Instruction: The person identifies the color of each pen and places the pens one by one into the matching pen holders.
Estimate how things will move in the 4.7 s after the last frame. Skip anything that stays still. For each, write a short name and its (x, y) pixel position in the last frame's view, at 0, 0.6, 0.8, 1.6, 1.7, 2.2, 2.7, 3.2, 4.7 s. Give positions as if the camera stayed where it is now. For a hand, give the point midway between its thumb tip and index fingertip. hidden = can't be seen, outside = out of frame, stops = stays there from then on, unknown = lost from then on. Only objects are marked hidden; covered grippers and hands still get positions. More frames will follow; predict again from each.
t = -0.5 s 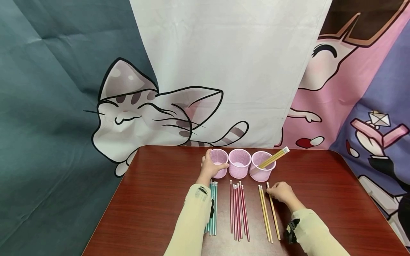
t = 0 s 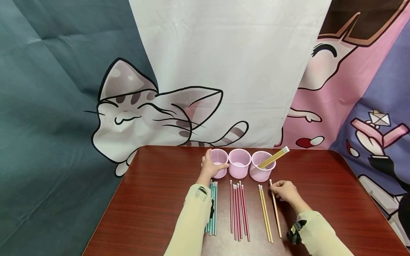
yellow pencil: (275, 208) (278, 200) (278, 197) (282, 180) (282, 178) (282, 169) (283, 157) (284, 146) (272, 160)
right hand: (272, 191) (276, 181) (277, 178) (283, 161) (284, 159) (285, 151) (288, 139) (292, 137) (282, 155)

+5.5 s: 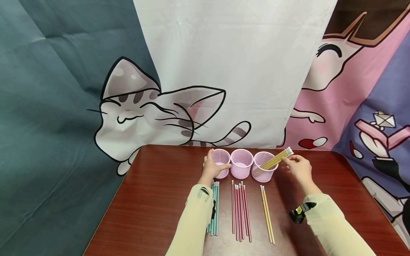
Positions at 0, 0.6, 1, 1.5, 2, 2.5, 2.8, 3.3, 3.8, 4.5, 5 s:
yellow pencil: (268, 215) (268, 215) (268, 215) (268, 215) (269, 214) (271, 215) (271, 214) (275, 212) (276, 208) (280, 193) (283, 180)
right hand: (286, 158) (282, 167) (271, 191) (270, 198) (270, 198) (270, 198) (270, 198) (272, 196) (273, 190) (279, 175) (285, 162)

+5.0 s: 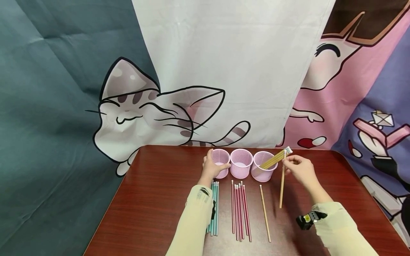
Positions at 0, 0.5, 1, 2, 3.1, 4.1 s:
yellow pencil: (283, 180) (286, 165) (290, 149) (278, 156) (274, 162) hidden
right hand: (285, 161) (292, 149) (299, 139) (287, 153) (285, 161) (266, 191)

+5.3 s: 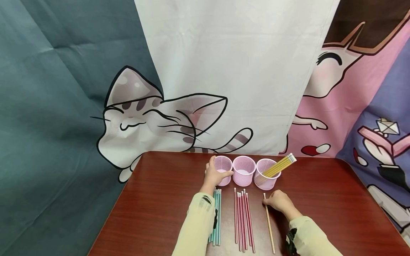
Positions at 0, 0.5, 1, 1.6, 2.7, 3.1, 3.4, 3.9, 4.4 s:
yellow pencil: (269, 223) (271, 223) (272, 220) (272, 214) (278, 188) (282, 176) (285, 165) (285, 154) (278, 162)
right hand: (268, 206) (269, 205) (267, 200) (267, 193) (275, 168) (281, 156) (286, 147) (291, 141) (287, 155)

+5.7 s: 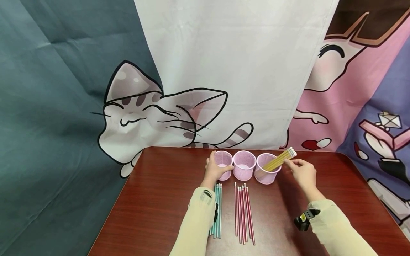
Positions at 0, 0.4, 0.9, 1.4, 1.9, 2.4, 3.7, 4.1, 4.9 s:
red pencil: (236, 209) (236, 209) (236, 209) (236, 209) (236, 209) (236, 209) (234, 209) (234, 203) (239, 180)
left hand: (224, 159) (224, 159) (223, 158) (217, 154) (213, 171) (234, 198) (236, 198) (237, 194) (239, 173)
right hand: (289, 161) (282, 165) (272, 166) stops

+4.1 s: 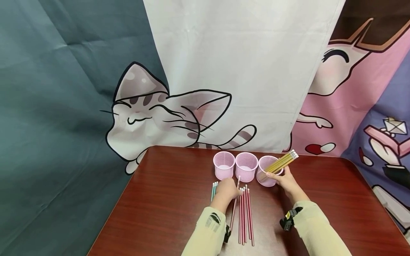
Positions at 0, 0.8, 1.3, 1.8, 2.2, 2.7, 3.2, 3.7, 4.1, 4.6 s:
red pencil: (235, 203) (240, 181) (240, 171) (240, 163) (238, 155) (235, 152) (240, 164) stops
left hand: (238, 194) (241, 174) (240, 163) (239, 157) (234, 147) (232, 147) (236, 157) (236, 163) (236, 163) (218, 154)

